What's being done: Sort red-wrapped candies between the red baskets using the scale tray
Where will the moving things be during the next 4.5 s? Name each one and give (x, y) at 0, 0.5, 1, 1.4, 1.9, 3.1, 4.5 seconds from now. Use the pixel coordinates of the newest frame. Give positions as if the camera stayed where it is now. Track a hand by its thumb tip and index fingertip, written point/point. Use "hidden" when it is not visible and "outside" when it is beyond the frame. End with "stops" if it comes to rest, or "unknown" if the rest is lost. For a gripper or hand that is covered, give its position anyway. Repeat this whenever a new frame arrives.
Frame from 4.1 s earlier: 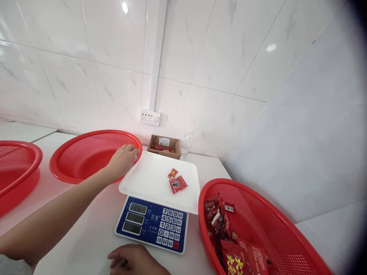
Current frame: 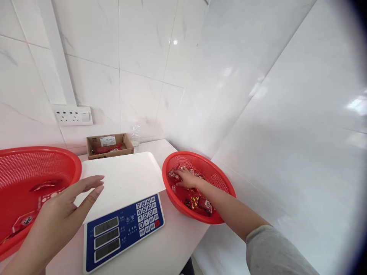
red square packet with gold circle: hidden hidden (173, 178) (176, 166) (131, 203) (124, 203) (114, 199)
left hand: (100, 187)/(98, 179) (108, 187)/(107, 181) (110, 189)/(108, 181) (113, 190)/(113, 182) (120, 189)/(127, 199) (104, 195)/(101, 206) (90, 184)/(90, 200)
right hand: (175, 184)/(173, 174) (183, 185)/(181, 180) (174, 185)/(174, 178) (179, 166)/(175, 165) (141, 201)/(126, 200) (141, 202)/(141, 215) (140, 192)/(138, 190)

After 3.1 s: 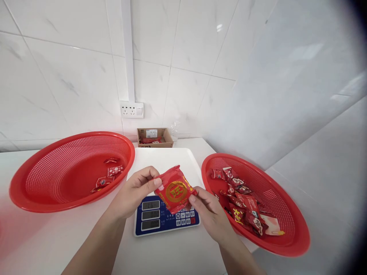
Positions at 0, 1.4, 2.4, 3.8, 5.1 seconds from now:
red square packet with gold circle: (174, 190) (165, 184) (181, 187) (179, 192) (161, 172)
left hand: (162, 178)/(157, 187) (151, 167)/(147, 179) (179, 188)/(183, 192) (169, 174)/(164, 191) (157, 166)/(154, 161)
right hand: (189, 195)/(187, 206) (190, 185)/(184, 182) (195, 176)/(196, 190) (192, 184)/(196, 203) (176, 183)/(176, 196)

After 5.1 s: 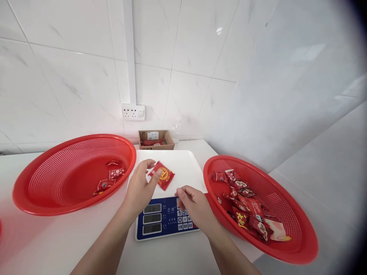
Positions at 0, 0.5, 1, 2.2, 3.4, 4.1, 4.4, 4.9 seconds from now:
red square packet with gold circle: (162, 175) (167, 164) (172, 165) stops
small red candy with gold print: hidden hidden hidden (229, 173) (183, 171) (181, 180) (177, 182) (184, 179)
left hand: (159, 169)/(155, 163) (153, 167)/(150, 158) (157, 170)/(152, 159) (162, 174)/(157, 161) (160, 174)/(163, 164) (163, 184)/(167, 180) (167, 188)/(171, 184) (151, 172)/(155, 168)
right hand: (178, 186)/(178, 199) (159, 183)/(163, 170) (229, 209)/(222, 208) (221, 175)/(221, 175) (179, 172)/(178, 163) (180, 181)/(175, 172) (178, 183)/(172, 176) (152, 183)/(147, 175)

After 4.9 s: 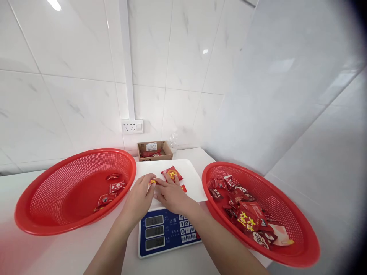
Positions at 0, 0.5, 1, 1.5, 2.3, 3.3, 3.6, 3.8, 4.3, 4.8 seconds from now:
small red candy with yellow label: (153, 183) (161, 177) stops
left hand: (152, 183)/(156, 179) (165, 198)/(170, 191) (167, 201)/(170, 191) (169, 203)/(172, 196) (173, 209)/(175, 203) (175, 206)/(175, 195) stops
right hand: (153, 194)/(148, 186) (176, 192)/(173, 177) (174, 185)/(174, 174) (180, 189)/(176, 180) (180, 183)/(179, 180) (181, 180)/(175, 177) (179, 178)/(176, 180) (176, 181)/(175, 181) (178, 182)/(174, 178) (177, 183)/(173, 185)

